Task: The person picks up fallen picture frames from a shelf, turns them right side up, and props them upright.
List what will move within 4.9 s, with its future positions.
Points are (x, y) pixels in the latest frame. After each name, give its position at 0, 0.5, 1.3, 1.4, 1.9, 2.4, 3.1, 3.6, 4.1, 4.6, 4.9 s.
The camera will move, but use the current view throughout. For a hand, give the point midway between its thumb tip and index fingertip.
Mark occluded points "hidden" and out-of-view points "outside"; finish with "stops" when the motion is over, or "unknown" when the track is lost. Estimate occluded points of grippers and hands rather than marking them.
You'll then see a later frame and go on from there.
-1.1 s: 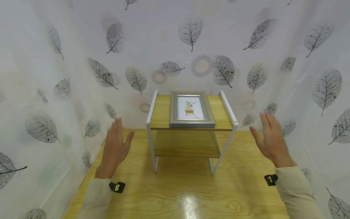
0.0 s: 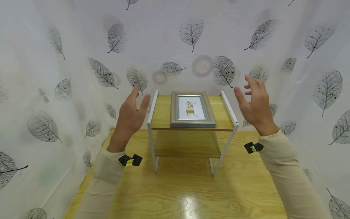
silver picture frame with plant print: (191, 108) (191, 108) (191, 108) (191, 108) (191, 109) (191, 108) (192, 107) (192, 103) (193, 99) (194, 95) (194, 92)
left hand: (143, 89) (159, 88) (175, 99) (175, 100) (174, 111) (172, 112) (171, 111) (172, 108) (173, 106) (175, 104) (176, 99)
right hand: (240, 82) (225, 84) (209, 97) (208, 99) (209, 108) (210, 110) (212, 109) (213, 105) (213, 103) (212, 96) (213, 94)

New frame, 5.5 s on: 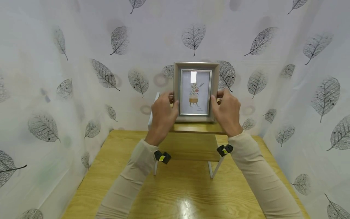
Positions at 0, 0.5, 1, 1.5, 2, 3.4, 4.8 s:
left hand: (176, 98) (176, 98) (176, 99) (175, 98) (176, 100) (176, 101) (182, 105)
right hand: (215, 95) (216, 96) (217, 96) (216, 97) (216, 97) (174, 68) (179, 70)

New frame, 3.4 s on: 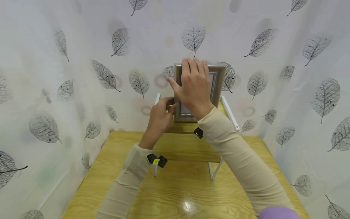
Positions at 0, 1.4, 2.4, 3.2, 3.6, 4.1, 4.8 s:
left hand: (176, 102) (182, 105) (189, 108) (194, 111) (186, 110) (190, 117) (196, 119)
right hand: (175, 69) (180, 71) (185, 72) (189, 74) (191, 74) (195, 76) (199, 76)

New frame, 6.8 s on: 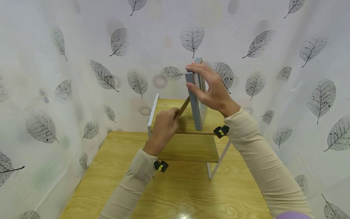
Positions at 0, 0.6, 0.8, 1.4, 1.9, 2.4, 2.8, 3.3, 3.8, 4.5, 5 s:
left hand: (179, 114) (179, 114) (178, 114) (176, 110) (193, 110) (195, 109) (193, 108) (191, 107) (189, 107) (187, 106) (184, 105)
right hand: (187, 76) (183, 77) (182, 77) (181, 77) (180, 77) (181, 77) (187, 74) (192, 65) (192, 64) (193, 64) (197, 65)

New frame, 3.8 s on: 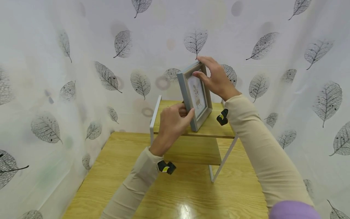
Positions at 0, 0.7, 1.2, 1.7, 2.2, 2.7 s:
left hand: (192, 109) (190, 108) (187, 106) (184, 105) (182, 103) (180, 102)
right hand: (195, 65) (196, 65) (200, 66) (206, 67) (209, 67) (212, 69)

